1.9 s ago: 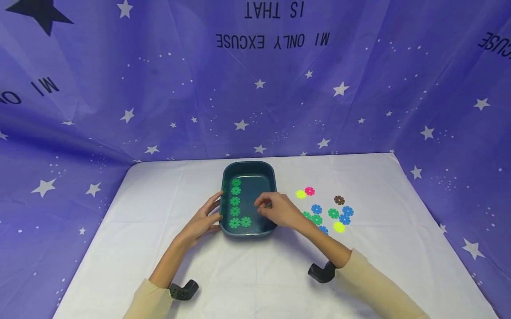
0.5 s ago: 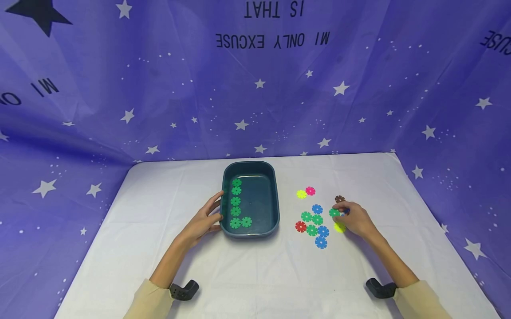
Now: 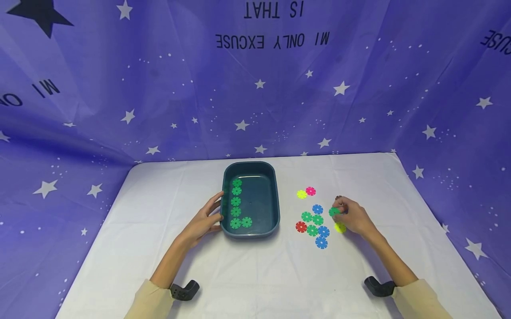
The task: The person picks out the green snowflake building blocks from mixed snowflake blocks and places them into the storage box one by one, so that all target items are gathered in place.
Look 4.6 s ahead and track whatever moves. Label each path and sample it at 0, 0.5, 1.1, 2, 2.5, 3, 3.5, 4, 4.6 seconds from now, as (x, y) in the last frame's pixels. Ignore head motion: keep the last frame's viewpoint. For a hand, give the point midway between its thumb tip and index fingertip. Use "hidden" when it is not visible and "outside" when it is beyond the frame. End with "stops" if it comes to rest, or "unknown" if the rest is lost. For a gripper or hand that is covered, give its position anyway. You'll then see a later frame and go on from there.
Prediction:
green snowflake block: (334, 212) (299, 203) (263, 202) (244, 205) (245, 208) stops
right hand: (333, 213) (300, 202) (263, 200) (246, 203) (248, 205) (248, 205) (248, 206) (252, 202) (302, 200)

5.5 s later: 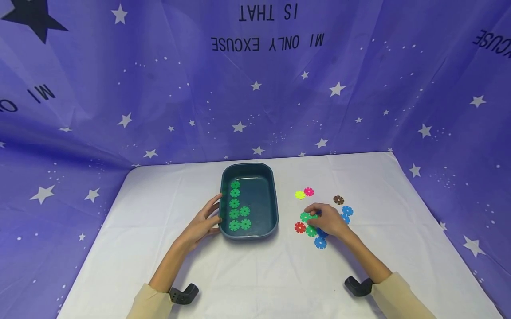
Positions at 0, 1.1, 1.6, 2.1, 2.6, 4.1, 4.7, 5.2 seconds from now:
green snowflake block: (305, 216) (283, 196) (254, 192) (244, 196) (244, 198) stops
right hand: (306, 218) (284, 195) (255, 190) (245, 194) (245, 196) (248, 191) (309, 198) (320, 225)

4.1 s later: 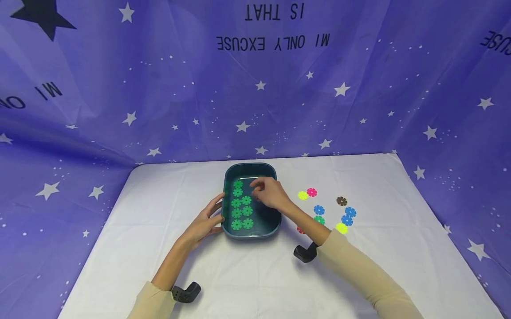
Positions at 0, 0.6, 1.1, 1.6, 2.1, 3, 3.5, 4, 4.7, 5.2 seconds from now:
green snowflake block: (319, 221) (319, 221) (319, 221) (318, 220) (317, 218) (290, 202) (256, 191) (246, 188) stops
right hand: (251, 191) (312, 199) (323, 226) (320, 225) (319, 221) (290, 200) (257, 189) (247, 186) stops

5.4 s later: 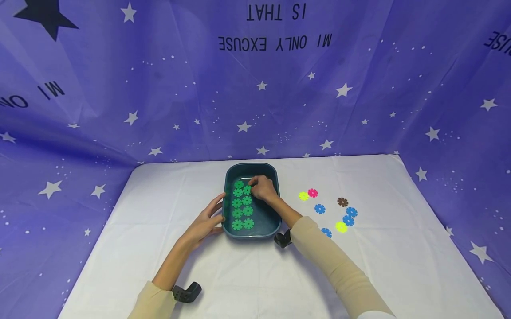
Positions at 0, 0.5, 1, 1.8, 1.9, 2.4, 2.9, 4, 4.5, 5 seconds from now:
green snowflake block: (314, 232) (314, 232) (314, 232) (314, 232) (314, 232) (314, 232) (314, 231) (299, 205) (264, 189) (251, 178)
right hand: (249, 188) (249, 189) (257, 186) (314, 221) (314, 225) (314, 231) (314, 234) (298, 204) (263, 187) (250, 176)

